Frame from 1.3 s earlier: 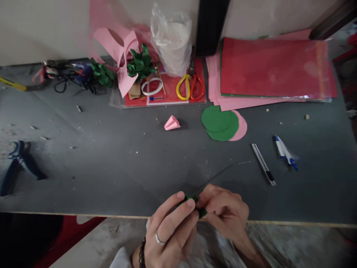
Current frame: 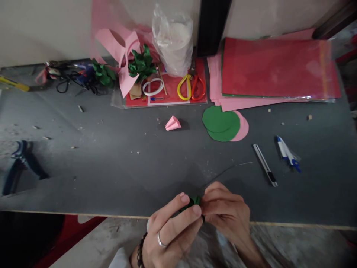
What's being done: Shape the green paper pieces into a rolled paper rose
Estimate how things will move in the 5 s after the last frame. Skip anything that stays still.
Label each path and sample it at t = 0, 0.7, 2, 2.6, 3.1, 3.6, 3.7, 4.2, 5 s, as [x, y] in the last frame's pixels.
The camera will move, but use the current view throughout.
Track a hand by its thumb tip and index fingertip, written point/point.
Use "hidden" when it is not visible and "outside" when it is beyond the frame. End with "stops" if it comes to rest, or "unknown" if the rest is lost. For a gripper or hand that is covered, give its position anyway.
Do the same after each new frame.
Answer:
green paper rose: [194, 204] [193, 203] [199, 220] [201, 221] [198, 219] [196, 215] [197, 216] [195, 212] [194, 202]
left hand: [183, 219]/[199, 222] [183, 212]/[197, 213] [205, 226]/[198, 200] [206, 225]/[200, 200] [202, 222]/[197, 199] [199, 218]/[197, 197] [200, 219]/[197, 197] [200, 218]/[195, 194] [187, 216]/[191, 185]
right hand: [201, 218]/[198, 216] [198, 208]/[201, 213] [204, 217]/[208, 219] [209, 220]/[208, 217] [211, 218]/[205, 222] [209, 215]/[203, 218] [212, 218]/[201, 218] [199, 230]/[199, 210] [199, 202]/[198, 197]

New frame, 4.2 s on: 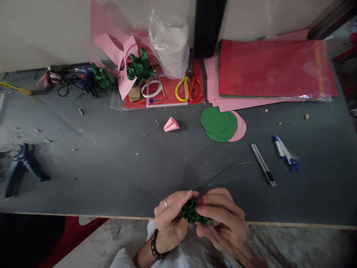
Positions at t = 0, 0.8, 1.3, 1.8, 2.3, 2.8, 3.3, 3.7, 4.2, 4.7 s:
green paper rose: [192, 211] [192, 202] [190, 198] [191, 198] [194, 200] [195, 203] [195, 202] [193, 199] [194, 198] [191, 200]
left hand: [197, 218]/[192, 194] [184, 216]/[189, 185] [192, 203]/[191, 185] [175, 189]/[192, 182] [186, 201]/[190, 182] [191, 206]/[192, 192] [190, 205]/[197, 187] [175, 195]/[189, 180] [192, 205]/[191, 179] [193, 203]/[190, 187]
right hand: [196, 229]/[195, 209] [197, 202]/[195, 197] [198, 199]/[196, 195] [198, 197]/[198, 193] [202, 197]/[197, 192] [205, 198]/[200, 196] [202, 197]/[199, 195] [201, 197]/[200, 194] [204, 196]/[207, 194] [197, 205]/[197, 196]

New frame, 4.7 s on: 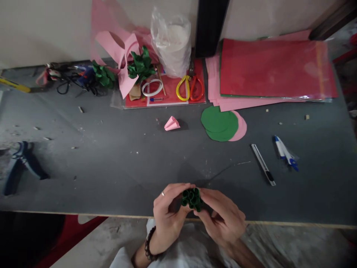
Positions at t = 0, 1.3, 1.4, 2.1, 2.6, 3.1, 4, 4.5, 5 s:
green paper rose: [192, 199] [192, 206] [193, 207] [192, 211] [192, 212] [191, 216] [189, 219] [188, 217] [192, 221]
left hand: [194, 202]/[190, 186] [186, 202]/[190, 189] [187, 203]/[190, 189] [190, 207]/[193, 196] [193, 211]/[190, 200] [198, 222]/[189, 207] [193, 226]/[185, 210] [192, 222]/[182, 207] [190, 228]/[189, 209]
right hand: [197, 204]/[198, 195] [205, 205]/[199, 202] [203, 205]/[200, 205] [198, 209]/[207, 214] [199, 205]/[208, 207] [198, 208]/[207, 211] [197, 224]/[207, 220] [203, 218]/[205, 219] [203, 235]/[213, 224]

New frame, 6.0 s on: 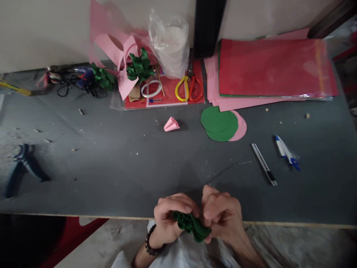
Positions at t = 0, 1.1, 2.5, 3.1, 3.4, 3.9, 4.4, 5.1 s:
green paper rose: [191, 225] [190, 212] [200, 210] [200, 212] [197, 211] [199, 211] [194, 212] [192, 206]
left hand: [191, 227]/[189, 213] [197, 218]/[189, 202] [197, 213]/[195, 191] [204, 217]/[200, 194] [199, 211]/[197, 195] [198, 210]/[198, 198] [199, 216]/[197, 200] [195, 204]/[195, 193]
right hand: [203, 248]/[205, 220] [200, 214]/[203, 219] [205, 203]/[212, 200] [202, 208]/[206, 209] [206, 204]/[205, 205] [206, 202]/[203, 195] [198, 207]/[204, 211] [198, 200]/[195, 197]

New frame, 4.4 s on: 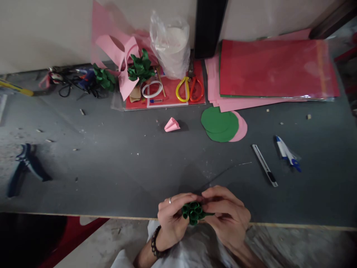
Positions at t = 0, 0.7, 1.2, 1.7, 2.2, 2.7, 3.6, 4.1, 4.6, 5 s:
green paper rose: [195, 213] [192, 206] [191, 207] [193, 212] [192, 213] [190, 211] [189, 209] [183, 206] stops
left hand: [199, 216]/[197, 200] [195, 204]/[195, 193] [194, 204]/[193, 194] [199, 214]/[194, 200] [204, 236]/[191, 193] [203, 218]/[197, 201] [204, 220]/[201, 208] [195, 214]/[192, 209] [199, 214]/[196, 210] [199, 216]/[195, 210]
right hand: [198, 207]/[204, 211] [198, 200]/[196, 197] [196, 206]/[200, 210] [194, 210]/[204, 213] [201, 207]/[203, 210] [202, 204]/[202, 208] [197, 203]/[205, 206] [193, 210]/[194, 204] [197, 204]/[193, 201] [197, 207]/[201, 211]

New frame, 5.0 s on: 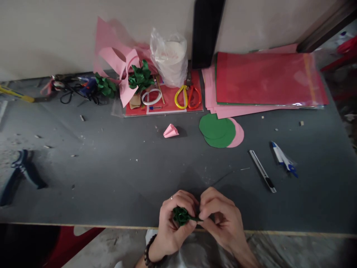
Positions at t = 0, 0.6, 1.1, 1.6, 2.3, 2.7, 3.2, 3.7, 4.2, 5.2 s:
green paper rose: [182, 217] [182, 220] [188, 210] [191, 214] [193, 224] [192, 222] [191, 224] [190, 224] stops
left hand: [198, 224]/[194, 218] [200, 229]/[194, 223] [197, 227]/[187, 192] [197, 232]/[197, 218] [197, 243]/[198, 228] [195, 234]/[195, 227] [195, 235]/[196, 232] [192, 236]/[193, 233] [193, 234]/[195, 233] [193, 233]/[193, 230]
right hand: [197, 215]/[200, 219] [199, 225]/[199, 225] [196, 215]/[204, 218] [195, 237]/[203, 232] [201, 255]/[207, 240] [192, 238]/[209, 234] [198, 246]/[207, 233] [197, 246]/[201, 235] [196, 247]/[202, 242] [198, 238]/[198, 235]

